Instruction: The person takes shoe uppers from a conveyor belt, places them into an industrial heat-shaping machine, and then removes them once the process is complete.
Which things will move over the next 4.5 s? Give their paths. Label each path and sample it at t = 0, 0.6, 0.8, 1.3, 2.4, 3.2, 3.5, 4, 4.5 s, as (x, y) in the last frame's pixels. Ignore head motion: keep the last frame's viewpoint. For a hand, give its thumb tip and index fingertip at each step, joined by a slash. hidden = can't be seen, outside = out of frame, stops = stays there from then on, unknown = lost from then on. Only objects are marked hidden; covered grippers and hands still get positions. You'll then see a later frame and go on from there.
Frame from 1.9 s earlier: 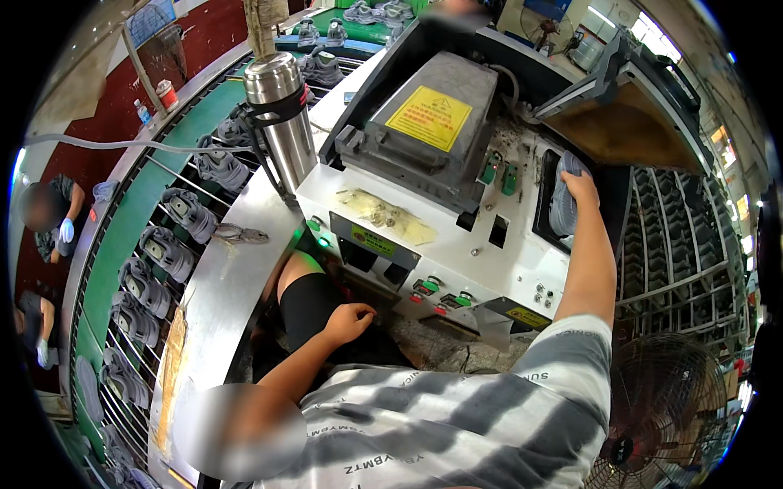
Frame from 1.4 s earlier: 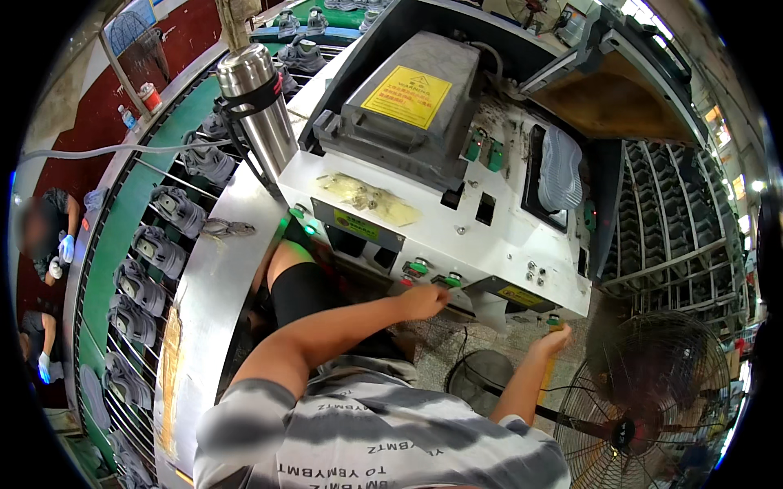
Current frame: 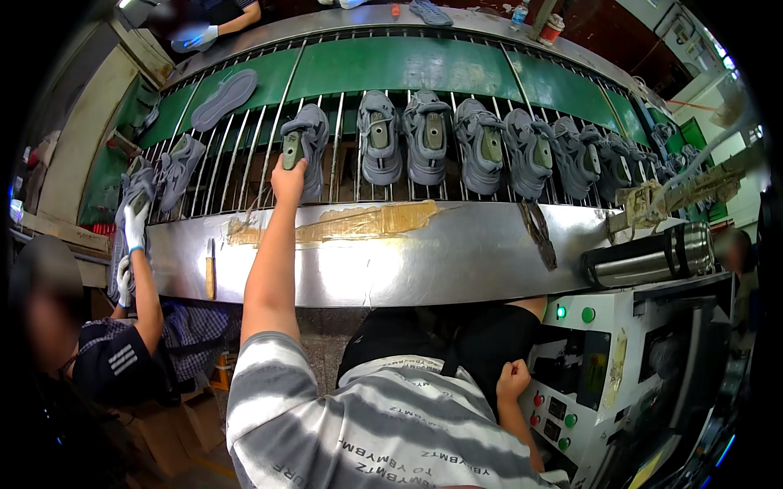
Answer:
grey sneaker on green last: hidden (671, 354) (671, 354) (671, 354) (681, 351) (681, 376) (584, 278) (274, 236) (265, 149)
grey sneaker on green last: (306, 147) (316, 149) (316, 149) (316, 149) (321, 134) (345, 137) stops
grey sneaker on green last: (379, 137) (379, 137) (378, 134) (399, 136) stops
left hand: (303, 160)/(290, 154) (370, 145)/(342, 124) (386, 135)/(376, 110) (340, 159)/(308, 143) (320, 140)/(296, 134) (398, 269)/(398, 263) (468, 312)/(469, 273) (285, 261)/(257, 247) (270, 170)/(248, 161)
right hand: (510, 363)/(511, 371) (509, 364)/(510, 373) (509, 366)/(510, 375) (510, 366)/(510, 376) (649, 354)/(666, 357) (669, 356)/(674, 381) (568, 322)/(576, 290) (426, 271)/(426, 251) (394, 240)/(392, 238)

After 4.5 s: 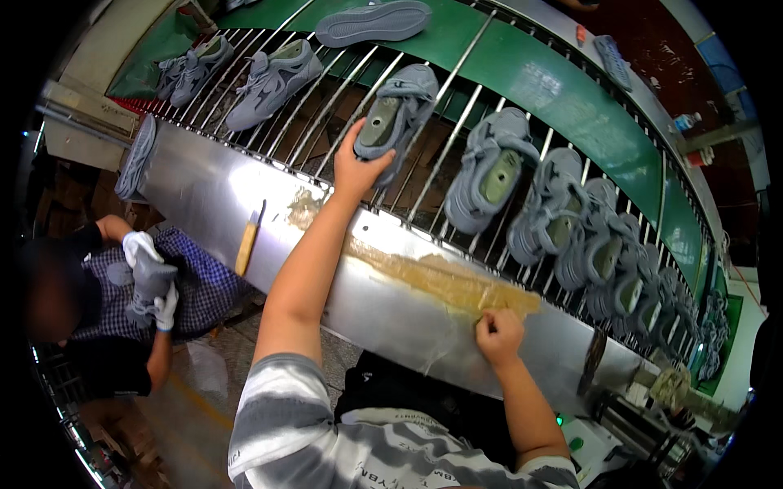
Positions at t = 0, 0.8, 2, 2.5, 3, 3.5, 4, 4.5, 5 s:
grey sneaker on green last: (396, 120) (430, 126) stops
grey sneaker on green last: (373, 23) (373, 23) (282, 203) (503, 441) outside (598, 478) (606, 479) (603, 471) (603, 471)
left hand: (391, 153)/(367, 121) (366, 155)/(378, 114) (267, 248)/(271, 218) outside/(516, 476) (516, 397)/(514, 396) (494, 357)/(491, 360) (504, 355)/(504, 357) (566, 444)/(563, 442) (472, 318)/(475, 321)
right hand: (487, 318)/(487, 316) (440, 295)/(440, 293) (430, 286)/(434, 283) (504, 473)/(538, 434) outside (616, 486)/outside outside outside outside

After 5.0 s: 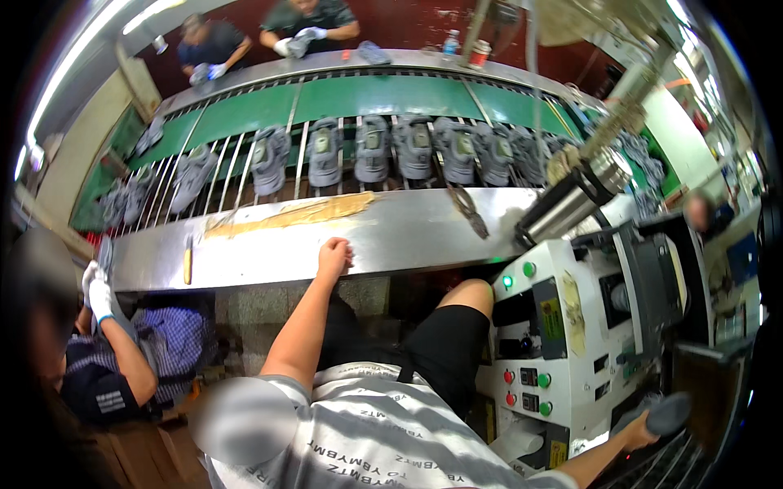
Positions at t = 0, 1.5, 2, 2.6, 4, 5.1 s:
grey sneaker on green last: (667, 413) (231, 181) (249, 169) stops
grey sneaker on green last: hidden (276, 110) (276, 110) (295, 99) (648, 432) (646, 412)
left hand: (344, 243)/(348, 244) (233, 191)/(217, 186) (254, 113)/(234, 111) (282, 95)/(290, 102) (477, 376)/(478, 374) (527, 398)/(521, 399)
right hand: (649, 409)/(656, 432) (394, 251)/(395, 248) (384, 253)/(389, 251) (381, 254)/(387, 254) (668, 425)/(676, 436) outside

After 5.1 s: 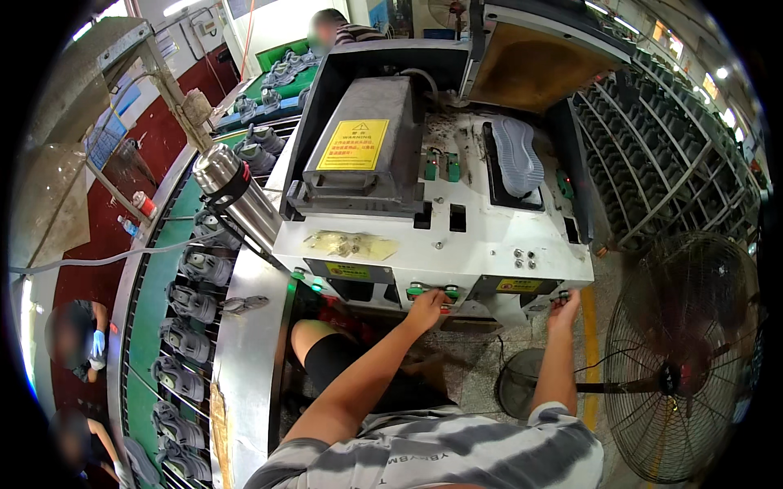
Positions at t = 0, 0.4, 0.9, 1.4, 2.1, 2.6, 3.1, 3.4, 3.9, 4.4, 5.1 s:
grey sneaker on green last: hidden hidden hidden (360, 151) (360, 151) (360, 151) (360, 151) (360, 151) (366, 149) (379, 134) (219, 479)
left hand: (441, 300)/(443, 304) (406, 333)/(406, 338) (399, 320)/(401, 323) (408, 317)/(411, 321) (408, 317)/(411, 320) (405, 318)/(410, 322) (407, 318)/(411, 322) (408, 318)/(412, 321) (394, 329)/(399, 326) (356, 326)/(362, 323) outside
right hand: (570, 287)/(567, 296) (475, 309)/(481, 315) (404, 246)/(414, 248) (420, 236)/(429, 240) (422, 234)/(434, 242) (422, 235)/(434, 241) (427, 233)/(436, 239) (423, 235)/(434, 241) (356, 140)/(378, 110) (369, 161)/(411, 133) (255, 466)/(233, 459)

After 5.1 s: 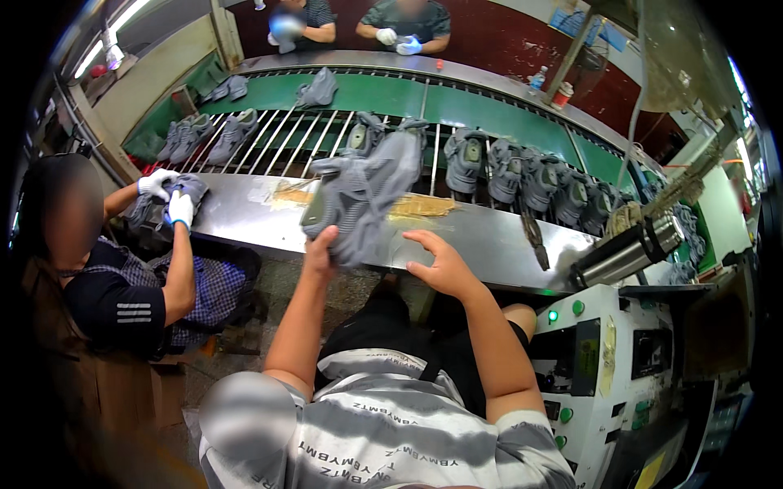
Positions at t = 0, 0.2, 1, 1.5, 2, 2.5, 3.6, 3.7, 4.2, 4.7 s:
grey sneaker on green last: (361, 198) (305, 209) (326, 140) (348, 134) stops
grey sneaker on green last: (318, 88) (318, 88) (318, 88) (336, 79) (328, 87) (442, 110) (645, 385) (660, 374) (654, 361) (653, 353)
left hand: (334, 227)/(336, 214) (308, 235)/(286, 221) (327, 162)/(310, 151) (333, 96)/(325, 87) (336, 99)/(330, 80) (409, 85)/(428, 93) (455, 260)/(458, 264) (442, 247)/(445, 249) (436, 248)/(438, 247) (505, 290)/(510, 282)
right hand: (414, 265)/(414, 234) (414, 257)/(410, 240) (472, 224)/(474, 219) (469, 229)/(472, 225) (464, 224)/(467, 219) (463, 217)/(466, 210) (665, 391)/(659, 389) (681, 373)/(679, 378) (669, 344)/(674, 362) (656, 365)/(663, 369)

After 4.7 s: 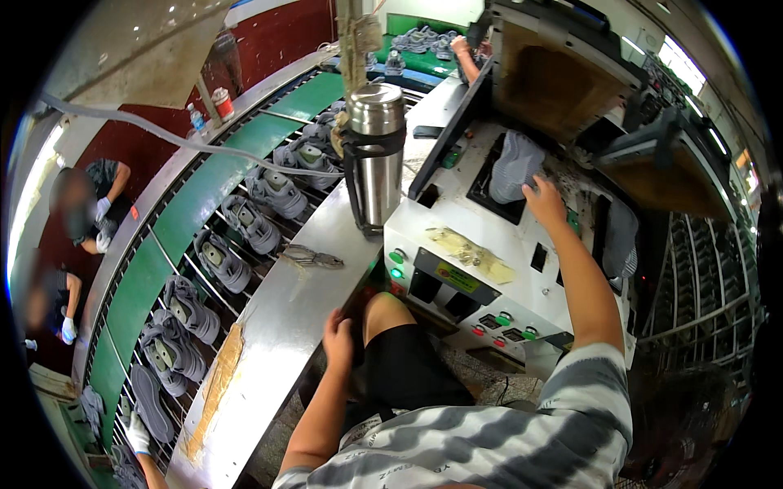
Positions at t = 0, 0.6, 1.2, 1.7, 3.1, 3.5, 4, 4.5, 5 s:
grey sneaker on green last: (620, 240) (620, 241) (648, 272) (293, 372) (203, 435) (203, 435) (203, 435) (201, 440) (204, 444)
grey sneaker on green last: (150, 401) (150, 401) (150, 401) (150, 401) (143, 383) (142, 417) (364, 421) (455, 327) (395, 360)
left hand: (344, 322)/(340, 309) (399, 281)/(391, 266) (383, 329)/(388, 324) (303, 394)/(296, 363) (159, 391)/(132, 378) (136, 431)/(131, 413) (337, 430)/(349, 426) (203, 420)/(196, 424) (234, 458)/(208, 466)
right hand: (528, 188)/(539, 176) (612, 233)/(631, 227) (619, 277)/(640, 284) (370, 377)/(349, 346) (334, 366)/(331, 361) (362, 362)/(358, 359) (377, 403)/(340, 386) (474, 330)/(467, 297) (420, 357)/(397, 319)

